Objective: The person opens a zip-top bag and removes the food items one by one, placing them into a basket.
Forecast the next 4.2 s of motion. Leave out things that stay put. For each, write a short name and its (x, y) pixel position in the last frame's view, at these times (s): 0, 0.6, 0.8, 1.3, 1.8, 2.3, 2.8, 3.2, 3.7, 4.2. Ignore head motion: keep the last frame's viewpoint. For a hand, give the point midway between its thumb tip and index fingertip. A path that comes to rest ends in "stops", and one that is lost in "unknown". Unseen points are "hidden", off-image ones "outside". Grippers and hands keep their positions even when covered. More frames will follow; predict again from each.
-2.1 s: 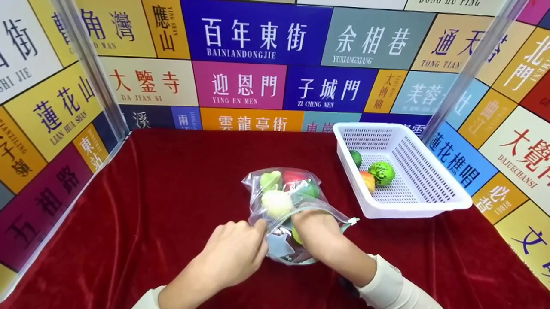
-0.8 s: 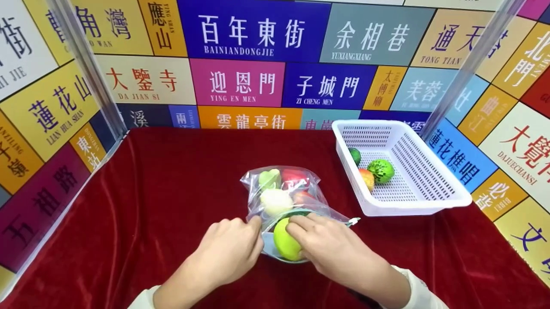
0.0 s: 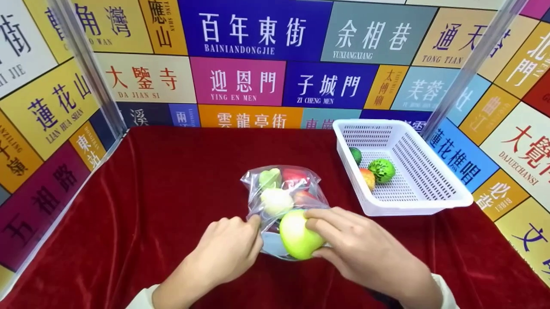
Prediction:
green pear: (302, 234) (348, 172) (362, 157) (387, 166) (399, 183) (393, 189) stops
right hand: (314, 236) (357, 173) (371, 156) (395, 158) (404, 176) (399, 181) (395, 182) (393, 183) (391, 183) (383, 172)

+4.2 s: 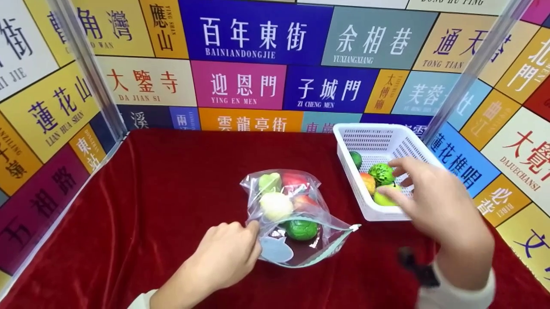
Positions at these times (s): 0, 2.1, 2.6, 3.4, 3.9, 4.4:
dark green lime: (301, 227) (291, 234) (288, 239) (289, 245) (294, 243) (334, 183)
right hand: (383, 178) (300, 231) (294, 235) (289, 242) (292, 241) (330, 180)

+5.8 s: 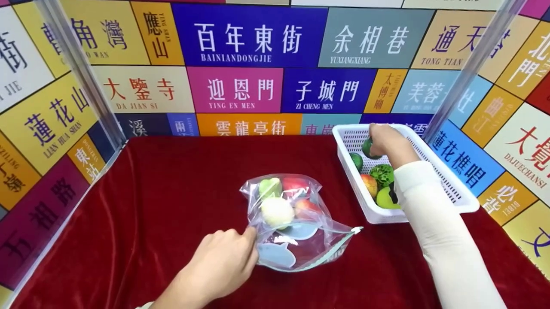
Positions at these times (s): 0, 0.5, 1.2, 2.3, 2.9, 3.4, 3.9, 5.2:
dark green lime: (370, 149) (373, 158) (370, 164) (375, 166) stops
pale yellow round pear: (278, 212) (278, 212) (278, 212) (278, 212) (278, 212) (276, 209) (277, 210) (287, 246)
right hand: (377, 140) (379, 150) (377, 158) (359, 194) (287, 229) (280, 221) (278, 212) (292, 241)

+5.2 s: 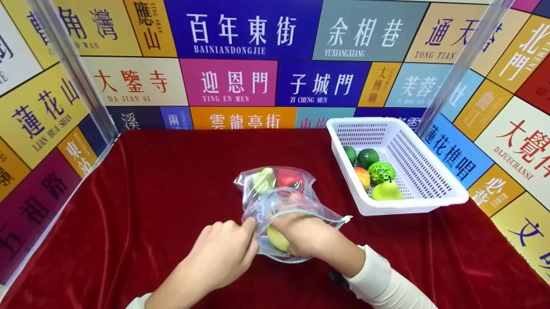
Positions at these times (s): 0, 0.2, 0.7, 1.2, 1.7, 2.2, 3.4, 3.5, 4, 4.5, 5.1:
pale yellow round pear: (281, 237) (281, 241) (287, 248) (296, 245) (303, 238) (322, 188) (358, 127) (357, 130) (357, 139) (363, 143) (363, 153)
right hand: (286, 232) (284, 235) (289, 241) (299, 244) (303, 241) (318, 189) (361, 124) (361, 127) (363, 136) (370, 139) (369, 152)

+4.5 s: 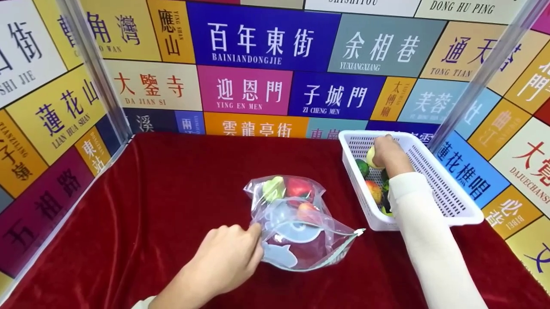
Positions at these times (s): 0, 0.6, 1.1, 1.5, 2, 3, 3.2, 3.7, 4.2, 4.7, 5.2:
pale yellow round pear: (376, 157) (376, 167) (381, 171) stops
small red-orange fruit: (308, 213) (308, 213) (308, 213) (308, 213) (308, 213) (308, 213) (308, 213) (309, 212) (310, 213) (306, 230) (301, 254)
right hand: (382, 153) (381, 166) (382, 149) (362, 129) (313, 242) (295, 214) (296, 214) (302, 210) (306, 214) (305, 236) (303, 248)

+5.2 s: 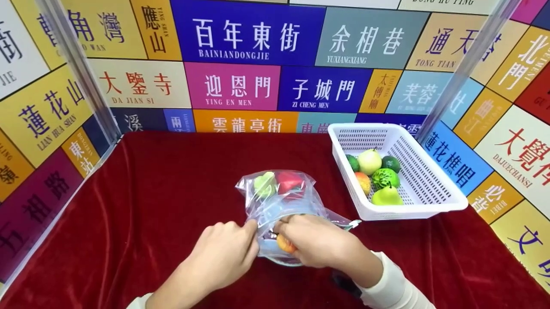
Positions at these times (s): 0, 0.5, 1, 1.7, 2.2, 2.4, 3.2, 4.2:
small red-orange fruit: (288, 243) (291, 248) (302, 237) (331, 167) (350, 98) (350, 103) (347, 142) (346, 149)
right hand: (293, 239) (293, 244) (302, 236) (332, 168) (351, 100) (352, 103) (351, 139) (348, 146)

